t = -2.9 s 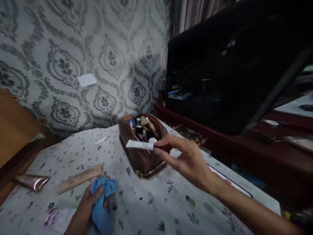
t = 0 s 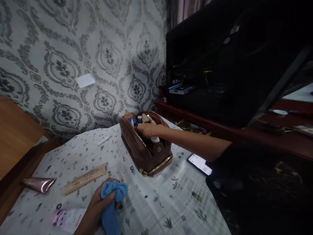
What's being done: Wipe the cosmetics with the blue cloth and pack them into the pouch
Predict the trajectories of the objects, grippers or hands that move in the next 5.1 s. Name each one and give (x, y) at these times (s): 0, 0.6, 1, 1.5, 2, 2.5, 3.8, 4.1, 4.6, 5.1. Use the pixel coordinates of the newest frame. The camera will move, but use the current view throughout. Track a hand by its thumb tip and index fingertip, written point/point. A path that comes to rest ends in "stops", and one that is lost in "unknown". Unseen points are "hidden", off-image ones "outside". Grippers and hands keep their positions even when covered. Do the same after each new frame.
blue cloth: (112, 204) (112, 205) (113, 205) (113, 201) (114, 205) (103, 148) (116, 194) (99, 215) (102, 222) (109, 231)
white cylindrical cosmetic stick: (104, 140) (104, 140) (104, 140) (104, 140) (104, 140) hidden (123, 188) (117, 196) (121, 193) (122, 196)
left hand: (116, 190)/(117, 183) (117, 189)/(117, 182) (118, 190)/(117, 183) (117, 189)/(116, 182) (118, 186)/(116, 181) (104, 140)/(105, 138) (115, 200)/(116, 196) (106, 201)/(103, 208) (105, 200)/(105, 208) (114, 211)/(111, 217)
right hand: (145, 135)/(138, 135) (146, 132)/(137, 133) (144, 130)/(135, 129) (144, 130)/(134, 132) (144, 130)/(138, 132) (125, 170)/(120, 174) (118, 194)/(123, 192) (120, 190)/(125, 193) (115, 204)/(117, 194) (114, 204)/(118, 203)

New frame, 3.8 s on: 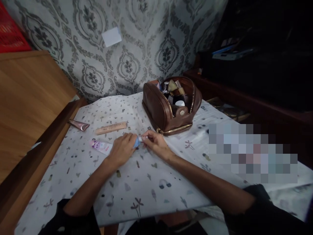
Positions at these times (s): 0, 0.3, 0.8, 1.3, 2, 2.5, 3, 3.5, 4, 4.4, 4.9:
blue cloth: (136, 142) (125, 147) (127, 151) (132, 156) (126, 153) (126, 155) (125, 157) (134, 160) (133, 155) (139, 150) (144, 153)
white cylindrical cosmetic stick: (142, 138) (138, 140) (141, 139) (142, 140) (140, 143) (137, 146) (135, 149) (143, 136) (144, 137) (144, 139) (147, 126)
left hand: (135, 144)/(136, 142) (131, 139)/(128, 145) (130, 139)/(129, 146) (137, 146)/(133, 151) (129, 140)/(130, 142) (129, 141)/(130, 145) (131, 140)/(131, 148) (138, 145)/(135, 140) (135, 138)/(134, 135) (144, 128)/(144, 126) (147, 135)/(146, 132)
right hand: (140, 138)/(143, 140) (143, 134)/(145, 140) (138, 141)/(139, 139) (139, 140)/(139, 144) (138, 143)/(143, 145) (137, 145)/(141, 149) (139, 158)/(138, 154) (140, 147)/(141, 143) (145, 138)/(143, 138) (144, 140)/(143, 141) (148, 131)/(148, 132)

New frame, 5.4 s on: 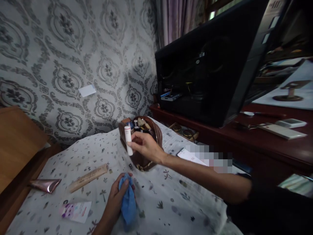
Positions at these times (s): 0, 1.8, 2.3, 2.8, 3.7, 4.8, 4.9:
blue cloth: (128, 201) (133, 207) (132, 207) (132, 207) (134, 203) (77, 211) (70, 219)
left hand: (128, 178)/(130, 175) (137, 187)/(139, 185) (137, 188)/(139, 186) (138, 188)/(139, 186) (139, 188)/(139, 186) (81, 190)/(83, 183) (74, 197)/(75, 192)
right hand: (126, 142)/(130, 143) (137, 135)/(136, 133) (144, 140)/(139, 137) (140, 135)/(136, 135) (136, 144)/(134, 140) (126, 182)/(118, 187) (121, 195)/(114, 201)

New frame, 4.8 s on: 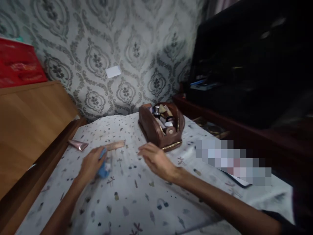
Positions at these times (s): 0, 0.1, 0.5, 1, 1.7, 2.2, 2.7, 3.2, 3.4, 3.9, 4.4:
blue cloth: (103, 166) (97, 170) (100, 170) (128, 162) (140, 163) (133, 165) (138, 160) (137, 161) (136, 147) (151, 128) (152, 129)
pink and purple cream tube: (107, 167) (107, 167) (110, 168) (127, 158) (153, 143) (150, 145) (150, 145) (150, 146) (183, 144) (193, 137) (202, 131)
left hand: (106, 153)/(107, 150) (101, 157)/(100, 155) (102, 158)/(102, 157) (131, 146)/(128, 145) (142, 150)/(137, 145) (136, 145)/(133, 146) (135, 143)/(136, 144) (137, 145)/(136, 145) (137, 137)/(136, 134) (149, 125)/(158, 125) (150, 127)/(159, 123)
right hand: (145, 156)/(137, 157) (138, 164)/(132, 167) (126, 176)/(120, 168) (133, 165)/(128, 154) (142, 146)/(145, 141) (141, 146)/(143, 141) (142, 145)/(147, 142) (144, 148)/(146, 144) (166, 153)/(163, 147) unknown

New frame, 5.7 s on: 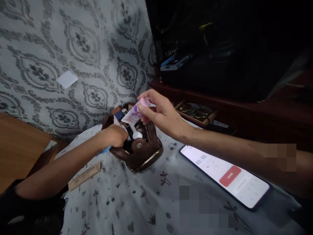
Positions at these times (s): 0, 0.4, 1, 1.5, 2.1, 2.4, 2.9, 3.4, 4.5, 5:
blue cloth: (106, 149) (103, 153) (104, 152) (103, 141) (104, 142) (101, 143) (104, 157) (104, 169) (114, 179) (115, 178)
pink and purple cream tube: (136, 112) (135, 113) (134, 117) (129, 119) (117, 135) (114, 136) (114, 136) (114, 136) (114, 136) hidden
left hand: (120, 143)/(121, 143) (120, 139)/(124, 138) (120, 136)/(124, 134) (108, 126)/(108, 133) (101, 131)/(105, 130) (95, 136)/(99, 134) (98, 148)/(103, 147) (100, 155)/(105, 153) (110, 165)/(114, 166) (112, 165)/(115, 166)
right hand: (135, 105)/(139, 103) (134, 106)/(138, 104) (133, 112)/(136, 110) (127, 116)/(126, 114) (120, 138)/(117, 139) (127, 127)/(126, 127) (130, 137)/(126, 131) (131, 135)/(127, 131) (120, 142)/(117, 137) (123, 141)/(117, 137)

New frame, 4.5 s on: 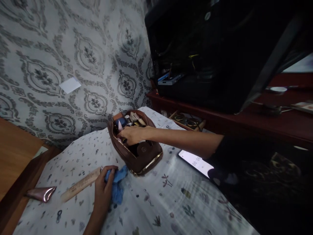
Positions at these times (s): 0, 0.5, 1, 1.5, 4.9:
blue cloth: (117, 183) (118, 183) (118, 183) (118, 183) outside
left hand: (114, 169)/(117, 170) (116, 169)/(118, 170) (115, 170)/(118, 171) (116, 170)/(118, 171) outside/(52, 221)
right hand: (124, 145)/(120, 141) (127, 145)/(120, 141) (127, 142)/(120, 140) (126, 146)/(120, 143) outside/(108, 223)

